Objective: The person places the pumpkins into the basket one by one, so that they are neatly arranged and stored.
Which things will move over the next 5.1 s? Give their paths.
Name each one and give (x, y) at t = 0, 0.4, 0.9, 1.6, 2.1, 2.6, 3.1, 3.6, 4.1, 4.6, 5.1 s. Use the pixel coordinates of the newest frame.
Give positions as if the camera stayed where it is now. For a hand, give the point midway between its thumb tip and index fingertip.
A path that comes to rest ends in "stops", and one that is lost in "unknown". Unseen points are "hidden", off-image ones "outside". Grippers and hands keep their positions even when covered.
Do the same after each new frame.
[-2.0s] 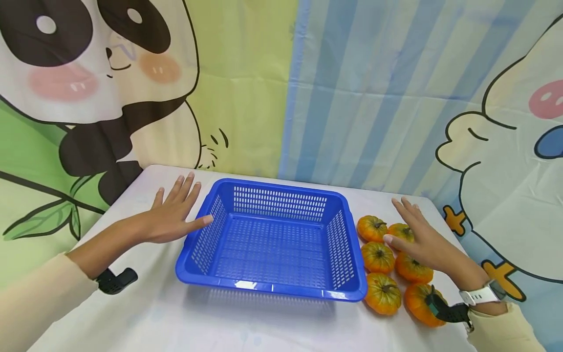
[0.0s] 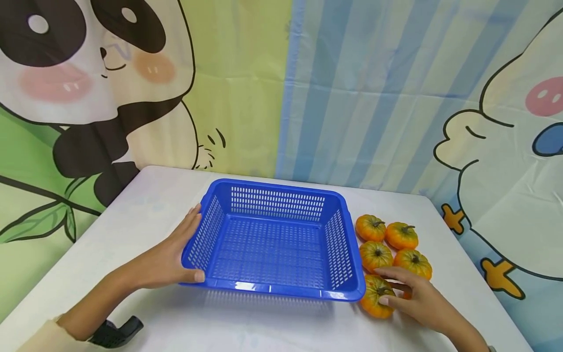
small orange pumpkin: (376, 297) (376, 297) (373, 299) (378, 292) (383, 269) (382, 262) (369, 254) (345, 238) (322, 227) (307, 216) (284, 213)
right hand: (374, 287) (371, 286) (368, 287) (374, 279) (381, 258) (383, 250) (368, 241) (344, 227) (320, 216) (304, 205) (280, 204)

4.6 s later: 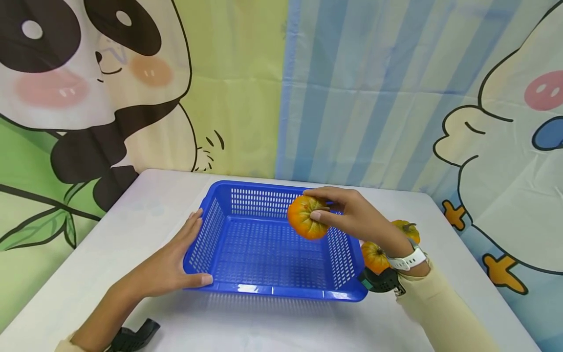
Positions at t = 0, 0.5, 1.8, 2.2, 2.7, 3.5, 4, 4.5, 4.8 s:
small orange pumpkin: (309, 217) (285, 215) (232, 247) (225, 258) (222, 265) stops
right hand: (306, 206) (281, 206) (222, 241) (214, 251) (213, 259) (219, 257) (231, 237) (257, 210) (282, 207)

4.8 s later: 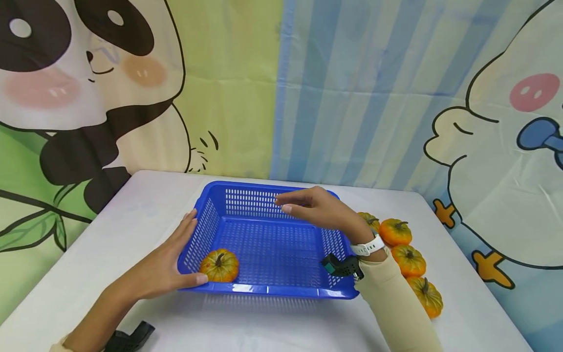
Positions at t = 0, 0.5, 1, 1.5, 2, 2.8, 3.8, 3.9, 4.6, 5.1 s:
right hand: (276, 207) (307, 209) (332, 219) (345, 224) (369, 228) (378, 233) (365, 243) (364, 244) (360, 247) (358, 249)

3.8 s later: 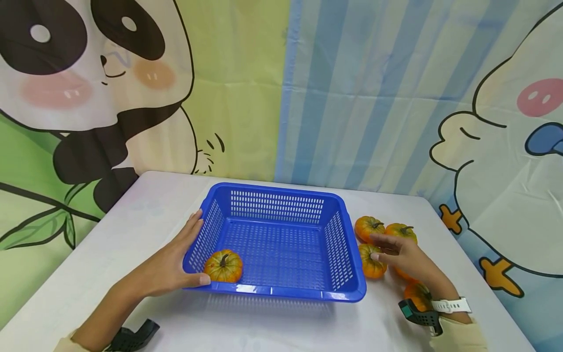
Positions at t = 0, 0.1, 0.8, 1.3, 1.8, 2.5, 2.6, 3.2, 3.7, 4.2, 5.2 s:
small orange pumpkin: (373, 261) (372, 261) (371, 261) (369, 262) (369, 257) (380, 234) (381, 229) (361, 223) (342, 221) (319, 222) (291, 232)
right hand: (369, 246) (368, 247) (364, 251) (362, 253) (364, 247) (379, 224) (379, 220) (358, 214) (338, 213) (315, 214) (284, 225)

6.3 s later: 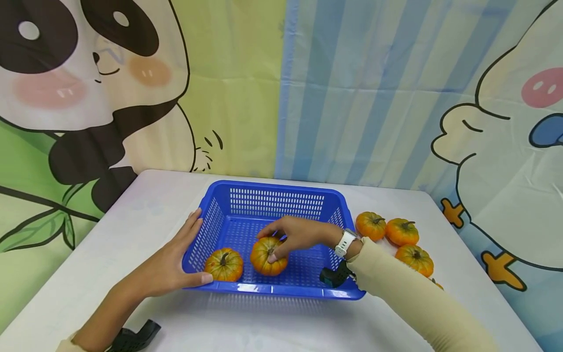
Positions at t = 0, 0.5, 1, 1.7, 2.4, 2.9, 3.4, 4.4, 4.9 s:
small orange pumpkin: (269, 256) (267, 261) (269, 268) (262, 269) stops
right hand: (260, 251) (258, 255) (258, 265) (257, 263) (259, 258) (270, 248) (286, 234) (333, 212) (354, 205)

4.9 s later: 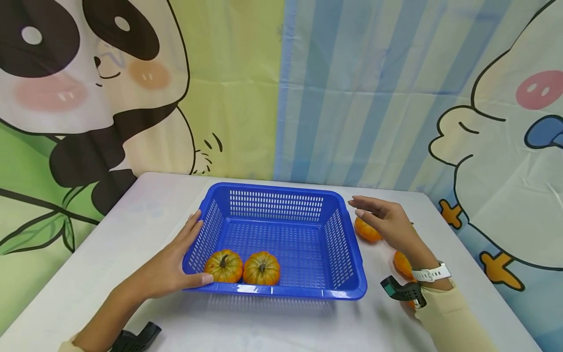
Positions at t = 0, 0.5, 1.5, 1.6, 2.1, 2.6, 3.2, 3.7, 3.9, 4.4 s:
right hand: (353, 206) (365, 205) (358, 217) (357, 219) (365, 204) (367, 206) (364, 210) (358, 219) stops

